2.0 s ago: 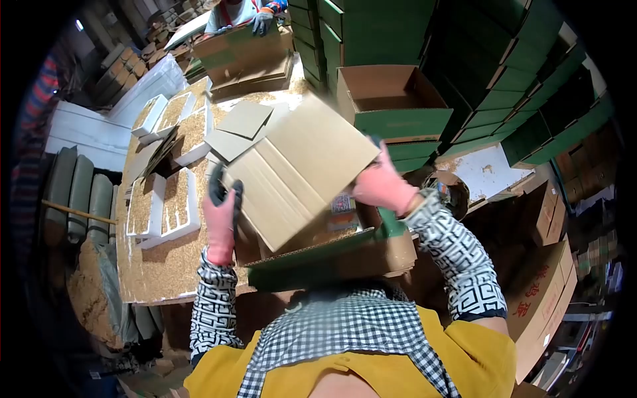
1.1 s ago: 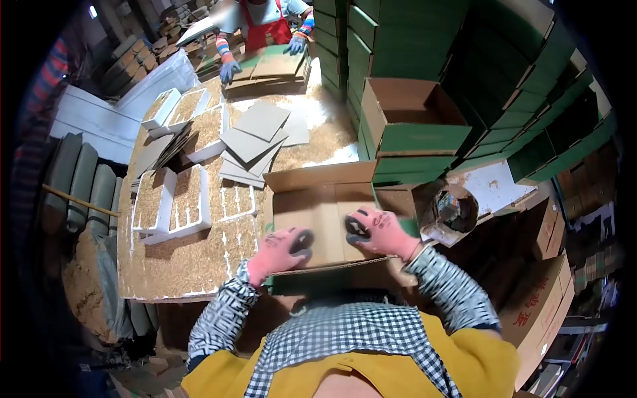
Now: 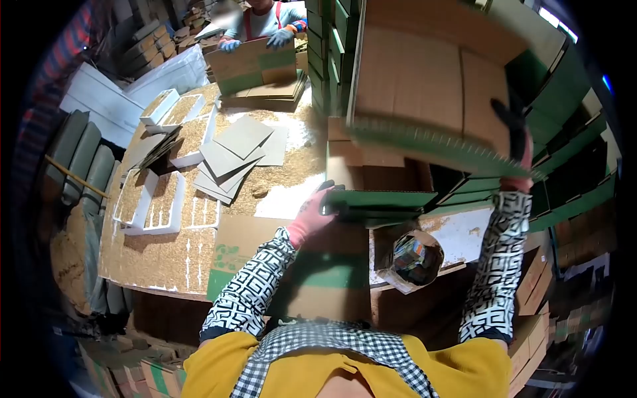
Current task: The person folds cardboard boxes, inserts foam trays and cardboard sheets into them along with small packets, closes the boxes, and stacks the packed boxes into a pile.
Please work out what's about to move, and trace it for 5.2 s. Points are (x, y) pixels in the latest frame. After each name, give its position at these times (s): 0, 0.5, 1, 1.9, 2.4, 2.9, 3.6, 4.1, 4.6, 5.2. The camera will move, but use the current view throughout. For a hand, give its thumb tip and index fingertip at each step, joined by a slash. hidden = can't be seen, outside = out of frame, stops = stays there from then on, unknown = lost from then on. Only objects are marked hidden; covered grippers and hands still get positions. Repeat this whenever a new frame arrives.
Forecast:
green and brown cardboard box: (433, 90) (382, 150) (397, 124) (384, 139) stops
green and brown cardboard box: (299, 267) (299, 267) (299, 267) (292, 266) (253, 237) (266, 273) (268, 257) (262, 254) (271, 257) (260, 263)
white foam tray with husks: (162, 203) (162, 203) (162, 203) (162, 203) (162, 203) (162, 203) (162, 203) (162, 205) (165, 201) (224, 203)
left hand: (337, 214)/(336, 189) (347, 203)/(337, 178) (347, 165)/(335, 153) (245, 220)/(228, 214) (162, 211)/(177, 199) (227, 317)/(239, 290) (203, 270)/(208, 255) (167, 228)/(158, 238) (159, 221)/(165, 223) (167, 219)/(178, 207)
right hand: (501, 119)/(499, 97) (447, 149)/(431, 144) (459, 165)/(444, 157) (372, 245)/(386, 231) (379, 213)/(385, 200) (294, 255)/(293, 206) (338, 230)/(329, 232) (295, 250)/(288, 207) (304, 253)/(295, 220) (295, 206)/(272, 196)

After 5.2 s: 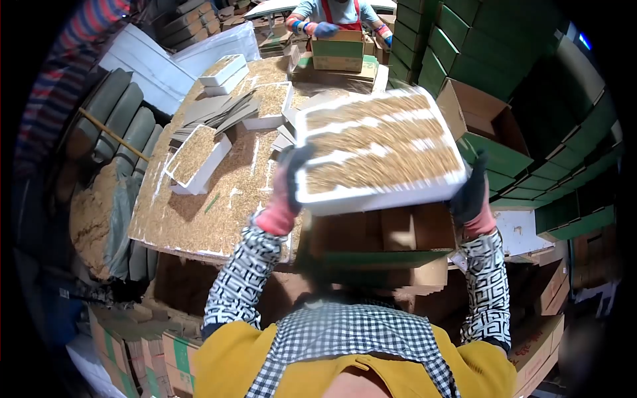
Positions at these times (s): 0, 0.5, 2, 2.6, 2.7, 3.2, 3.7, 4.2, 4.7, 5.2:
green and brown cardboard box: (383, 239) (383, 239) (383, 239) (383, 239) (383, 239) (368, 207) (525, 116) (495, 104) (493, 112) (493, 102)
white foam tray with husks: (378, 149) (381, 212) (394, 215) hidden hidden hidden hidden hidden hidden hidden
plain cardboard sheet: hidden hidden hidden (376, 221) (382, 216) (352, 209) hidden hidden hidden hidden
left hand: (301, 156)/(307, 149) (305, 176)/(314, 177) (315, 188)/(313, 168) (325, 220)/(348, 216) (310, 203)/(327, 192) (304, 207)/(310, 201) (455, 169)/(454, 139) (455, 169)/(445, 130) (458, 157)/(441, 115) (467, 157)/(445, 112)
right hand: (471, 157)/(434, 150) (440, 224)/(437, 209) (459, 212)/(457, 193) (420, 227)/(414, 214) (447, 219)/(440, 204) (418, 231)/(439, 197) (567, 138)/(570, 119) (531, 152)/(529, 135) (540, 140)/(533, 130) (531, 138)/(530, 126)

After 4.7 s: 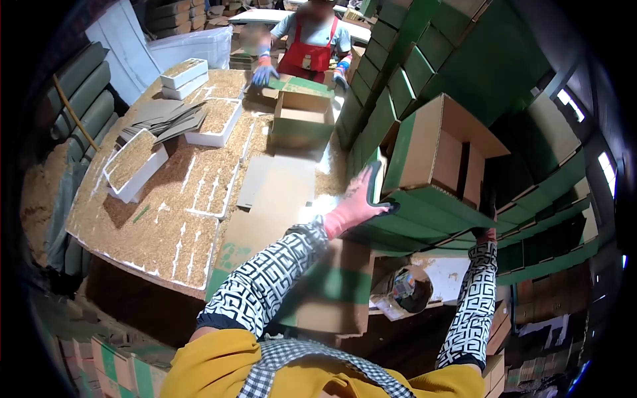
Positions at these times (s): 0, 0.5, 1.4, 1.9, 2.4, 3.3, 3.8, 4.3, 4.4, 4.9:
green and brown cardboard box: (304, 274) (304, 274) (294, 277) (303, 236) (318, 284) (330, 280) (317, 279) (314, 284) stops
white foam tray with husks: hidden hidden (193, 250) (193, 250) (193, 250) (193, 250) (200, 250) (330, 240) (336, 247) (316, 286)
left hand: (388, 209)/(377, 163) (399, 210)/(382, 160) (241, 236)/(226, 229) (213, 171)/(227, 163) (279, 267)/(277, 236) (169, 276)/(161, 280) (182, 247)/(175, 231) (251, 211)/(264, 205) (266, 213)/(283, 207) (250, 235)/(259, 222)
right hand: (488, 195)/(481, 185) (477, 194)/(478, 180) (362, 280)/(377, 272) (414, 261)/(431, 256) (371, 326)/(385, 291) (363, 271)/(382, 240) (357, 271)/(367, 242) (395, 267)/(403, 238) (403, 265)/(402, 242) (367, 289)/(372, 272)

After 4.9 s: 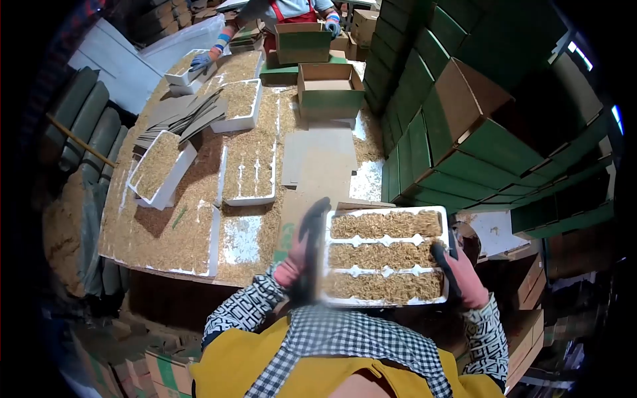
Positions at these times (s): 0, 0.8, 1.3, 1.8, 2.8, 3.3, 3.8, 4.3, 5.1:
green and brown cardboard box: (363, 206) (363, 206) (363, 206) (363, 206) (387, 254) (393, 256) (560, 105) (502, 102) (555, 140)
plain cardboard sheet: (326, 159) (325, 160) (305, 156) (388, 248) (396, 268) (388, 268) hidden hidden hidden
small colorful packet: hidden hidden (472, 247) (419, 264) hidden hidden hidden hidden hidden
left hand: (317, 217)/(322, 201) (305, 170)/(298, 163) (263, 193)/(258, 177) (364, 260)/(376, 243) (352, 272)/(340, 248) (311, 245)/(322, 237) (475, 145)/(467, 109) (395, 142)/(392, 126) (519, 240)/(518, 225)
right hand: (439, 252)/(438, 235) (483, 248)/(484, 246) (478, 239)/(482, 235) (431, 249)/(433, 232) (428, 258)/(428, 237) (451, 276)/(462, 239) (593, 152)/(601, 136) (555, 150)/(544, 134) (584, 245)/(589, 244)

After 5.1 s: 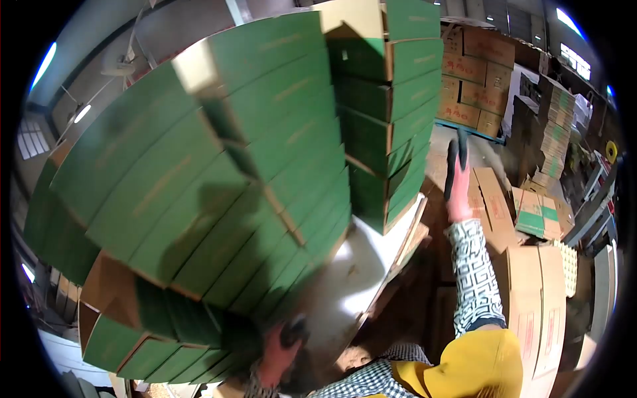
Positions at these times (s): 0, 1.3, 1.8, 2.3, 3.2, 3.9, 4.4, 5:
left hand: (301, 339)/(287, 322) (381, 206)/(385, 207) (353, 257)/(354, 259) (349, 264)/(354, 265) outside/(266, 395) outside outside outside
right hand: (446, 157)/(455, 135) (413, 44)/(413, 24) (428, 40)/(426, 24) (428, 48)/(428, 34) (390, 210)/(390, 195) outside/(247, 392) (247, 397)/(249, 397) outside

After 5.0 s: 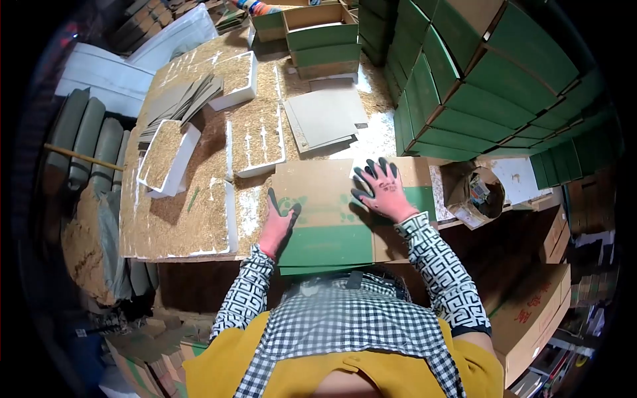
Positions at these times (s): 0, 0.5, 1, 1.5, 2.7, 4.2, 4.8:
green and brown cardboard box: (476, 121) (476, 121) (476, 121) (476, 121) (476, 121) (506, 185) (519, 174)
green and brown cardboard box: (488, 101) (488, 101) (488, 101) (488, 101) (488, 101) (521, 177) (534, 158)
green and brown cardboard box: (508, 50) (508, 50) (508, 50) (508, 50) (508, 50) (544, 114) (558, 101)
pile of flattened green and brown boxes: (350, 214) (364, 214) (342, 222) (295, 228) (384, 211) hidden hidden
round tub of packets: (478, 193) (478, 193) (478, 193) (478, 193) (450, 179) hidden hidden
stack of green cardboard boxes: (448, 144) (448, 144) (448, 144) (448, 144) (448, 144) (497, 197) (508, 193)
left hand: (294, 208)/(277, 191) (296, 219)/(276, 202) (274, 223)/(253, 213) (234, 225)/(218, 219) (392, 115)/(393, 126) (485, 148)/(473, 147) (495, 162)/(483, 161)
right hand: (367, 193)/(370, 170) (479, 194)/(486, 181) (416, 189)/(403, 190) (356, 202)/(381, 189) (483, 186)/(481, 174) (487, 211)/(486, 206) (504, 197)/(506, 189)

